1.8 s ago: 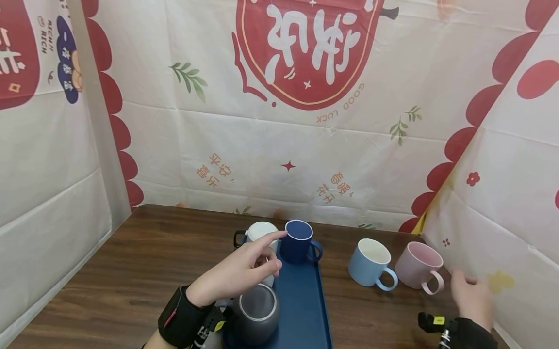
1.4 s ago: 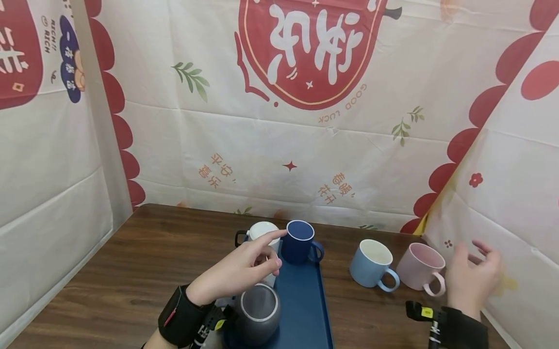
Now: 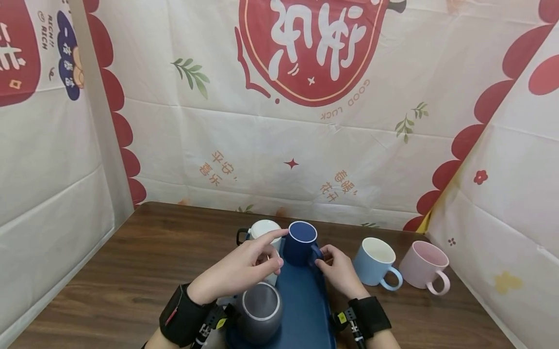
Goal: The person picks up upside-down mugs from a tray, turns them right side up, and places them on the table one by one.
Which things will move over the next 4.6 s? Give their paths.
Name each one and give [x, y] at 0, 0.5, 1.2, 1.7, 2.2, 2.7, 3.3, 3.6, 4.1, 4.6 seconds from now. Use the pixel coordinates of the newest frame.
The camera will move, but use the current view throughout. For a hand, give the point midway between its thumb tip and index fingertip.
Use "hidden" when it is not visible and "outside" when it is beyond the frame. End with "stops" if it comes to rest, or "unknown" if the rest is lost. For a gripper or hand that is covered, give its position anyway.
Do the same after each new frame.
dark blue mug: [300, 243] [303, 245] [304, 247] [310, 242] [307, 233] [304, 234] [300, 241] stops
left hand: [296, 245] [296, 247] [293, 246] [293, 246] [291, 242] [290, 238] [289, 239] [289, 240] [288, 234] [287, 233]
right hand: [326, 258] [327, 262] [329, 258] [338, 249] [341, 244] [340, 244] [339, 246] [338, 245] [338, 240] [339, 239]

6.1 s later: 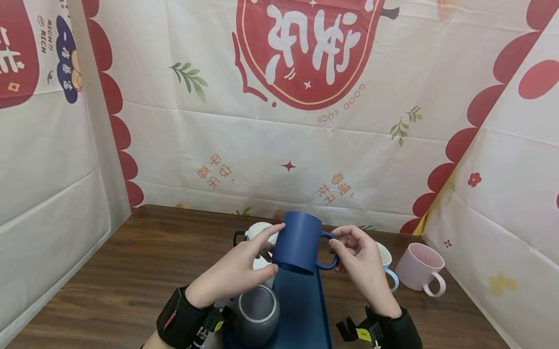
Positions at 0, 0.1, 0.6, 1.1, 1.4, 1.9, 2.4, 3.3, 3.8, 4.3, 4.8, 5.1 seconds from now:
dark blue mug: [298, 242] [298, 242] [297, 245] [296, 246] [294, 249] [291, 252] [289, 254] [285, 251] [287, 250] [291, 252] stops
left hand: [290, 244] [290, 244] [290, 246] [290, 247] [289, 247] [287, 242] [287, 240] [284, 235] [280, 234] [289, 242] stops
right hand: [340, 238] [340, 238] [339, 241] [334, 246] [332, 247] [329, 250] [332, 251] [322, 258] [325, 256] stops

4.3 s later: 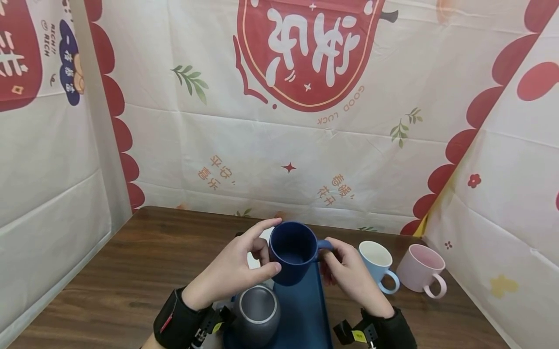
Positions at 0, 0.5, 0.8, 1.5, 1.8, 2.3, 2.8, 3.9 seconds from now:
dark blue mug: [292, 253] [291, 255] [291, 256] [288, 253] [287, 253] [287, 253] [287, 254] [317, 251]
right hand: [328, 255] [325, 254] [324, 254] [322, 255] [322, 255] [322, 256] [322, 257] [350, 246]

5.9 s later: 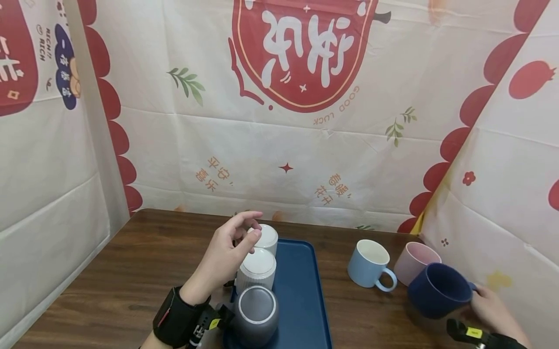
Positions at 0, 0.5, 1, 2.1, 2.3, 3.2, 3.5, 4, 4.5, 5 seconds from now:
dark blue mug: [438, 291] [426, 298] [419, 298] stops
right hand: [467, 294] [455, 298] [449, 302] [445, 305] [445, 304] [489, 290] [489, 286] [488, 279] [470, 268] [415, 249]

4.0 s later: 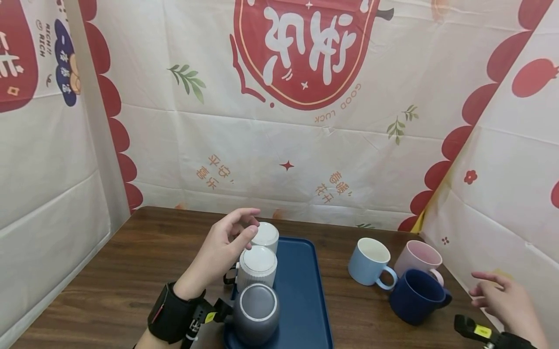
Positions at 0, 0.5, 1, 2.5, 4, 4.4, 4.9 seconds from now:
gray mug: [257, 314] [257, 314] [257, 314] [254, 312] [287, 314] [293, 314] [297, 313]
right hand: [488, 278] [471, 267] [416, 247] [246, 314] [275, 329] stops

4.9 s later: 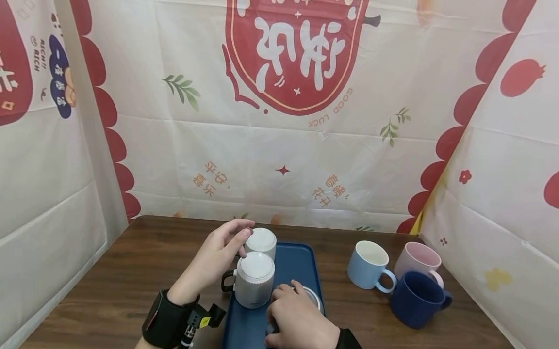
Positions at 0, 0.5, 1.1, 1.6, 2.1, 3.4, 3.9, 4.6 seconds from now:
gray mug: [294, 318] [295, 319] [295, 318] [294, 317] [293, 317] [288, 322] [285, 317] [275, 292]
right hand: [276, 337] [274, 339] [275, 341] [275, 337] [274, 339] [287, 316] [295, 304] [303, 268]

